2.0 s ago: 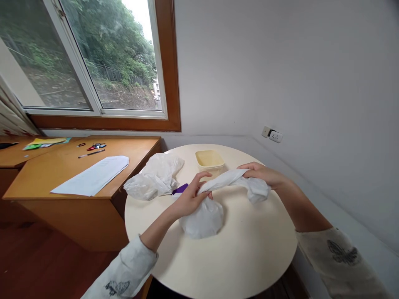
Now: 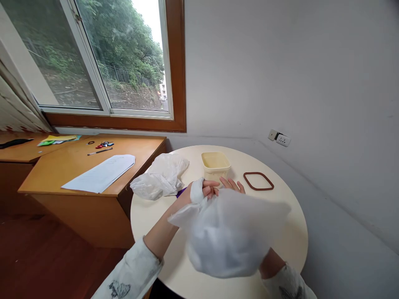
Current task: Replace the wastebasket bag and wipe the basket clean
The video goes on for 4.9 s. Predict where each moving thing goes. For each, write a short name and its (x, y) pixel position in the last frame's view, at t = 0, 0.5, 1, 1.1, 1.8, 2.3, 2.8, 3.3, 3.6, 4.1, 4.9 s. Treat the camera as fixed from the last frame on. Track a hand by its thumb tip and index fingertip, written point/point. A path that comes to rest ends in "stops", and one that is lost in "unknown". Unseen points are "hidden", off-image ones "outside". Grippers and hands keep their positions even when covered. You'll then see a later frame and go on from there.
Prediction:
small filled white trash bag: (228, 233) (221, 224) (223, 222) (222, 218) (206, 221) (212, 220) (215, 217) (213, 220) (212, 220) (223, 230) (266, 178)
left hand: (212, 188)/(219, 187) (215, 193)/(215, 185) (218, 203)/(213, 201) (217, 199)/(213, 198) (207, 201)/(210, 200) (210, 202)/(214, 205) (216, 201)/(219, 202) (216, 202)/(216, 202) (213, 195)/(216, 194) (217, 201)/(219, 200) (220, 196)/(218, 205)

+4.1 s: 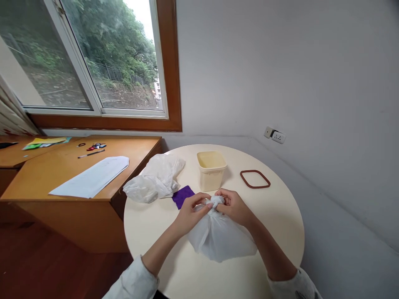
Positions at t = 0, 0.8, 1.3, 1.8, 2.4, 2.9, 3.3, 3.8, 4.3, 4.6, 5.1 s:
small filled white trash bag: (219, 233) (262, 177) (231, 151) (230, 158) (233, 160) stops
purple cloth: (183, 196) (183, 196) (183, 196) (183, 196) (183, 196) (183, 196) (183, 196) (183, 196) (188, 193) (191, 192) (201, 197)
left hand: (212, 204)/(215, 202) (216, 197)/(214, 207) (213, 195)/(211, 202) (213, 194)/(211, 202) (211, 195)/(209, 203) (212, 200)/(210, 206) (213, 200)/(211, 205) (193, 190)/(193, 193) (193, 199)/(193, 196) (190, 196)/(193, 195) (199, 190)/(198, 193)
right hand: (217, 207)/(216, 203) (268, 153)/(270, 154) (237, 145)/(240, 144) (236, 156)/(238, 153) (229, 179)/(228, 177) (228, 180)/(226, 180) (228, 180)/(227, 180) (229, 181)/(227, 180) (229, 182)/(227, 181) (228, 184)/(227, 182) (219, 194)/(216, 195)

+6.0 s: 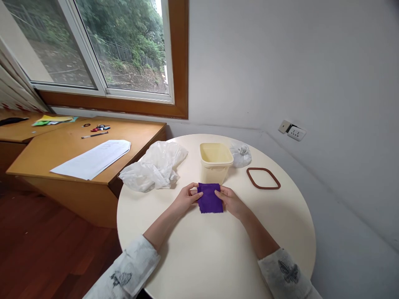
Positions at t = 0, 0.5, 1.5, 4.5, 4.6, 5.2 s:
cream plastic wastebasket: (216, 163) (216, 163) (216, 174) (216, 186) (218, 187) (219, 189)
purple cloth: (210, 198) (233, 186) (229, 190) hidden (198, 181) (201, 202)
left hand: (204, 192)/(202, 190) (201, 179)/(196, 169) (206, 188)/(198, 170) (209, 214)/(192, 170) (210, 213)/(194, 171) (208, 210)/(197, 173)
right hand: (215, 191)/(209, 188) (236, 180)/(231, 174) (234, 181)/(232, 182) unknown

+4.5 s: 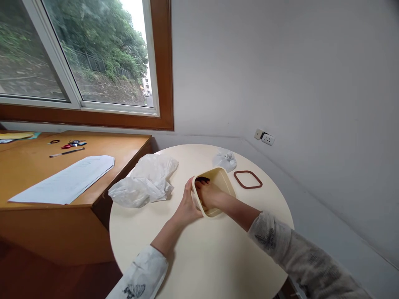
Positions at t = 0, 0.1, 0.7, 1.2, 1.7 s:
purple cloth: hidden (204, 184) (209, 198) (218, 213) (212, 194)

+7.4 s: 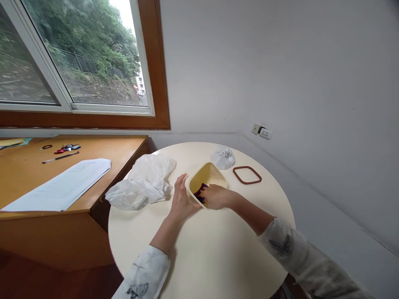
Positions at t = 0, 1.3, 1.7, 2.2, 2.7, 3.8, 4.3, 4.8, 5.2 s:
cream plastic wastebasket: (207, 184) (208, 187) (219, 176) (207, 183) (208, 188) hidden (200, 181) (197, 180) (196, 178)
purple cloth: (201, 193) (221, 202) (216, 194) (198, 197) hidden (236, 177) (177, 171) (230, 179) (257, 178)
left hand: (205, 203)/(189, 176) (208, 209)/(191, 173) (207, 202)/(194, 174) (201, 195)/(186, 175) (206, 204)/(192, 178) unknown
right hand: (205, 202)/(203, 203) (231, 206)/(223, 209) (220, 196)/(215, 194) (198, 200)/(196, 204) (195, 205)/(194, 204) (240, 175)/(238, 184) (185, 176)/(176, 175) (232, 174)/(232, 179) (265, 173)/(258, 175)

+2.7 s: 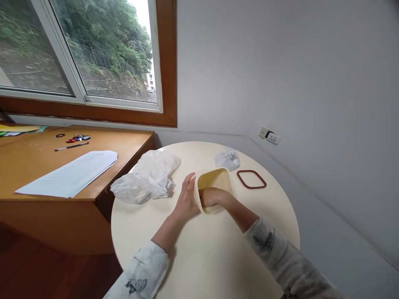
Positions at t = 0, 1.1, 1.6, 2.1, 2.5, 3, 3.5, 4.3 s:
cream plastic wastebasket: (213, 189) hidden (205, 181) (202, 180) (201, 178) (198, 165) stops
purple cloth: hidden (243, 181) (183, 169) (236, 182) (263, 183) (243, 183) (237, 197) (214, 226)
brown square rim ring: (252, 179) (252, 179) (252, 179) (252, 179) (252, 179) (257, 177) (254, 192) (226, 203)
right hand: (198, 204)/(197, 204) (247, 178)/(244, 188) (191, 175)/(182, 173) (239, 177)/(238, 182) (272, 179)/(264, 180) (246, 187)/(241, 185) (240, 200)/(237, 201) (220, 228)/(215, 229)

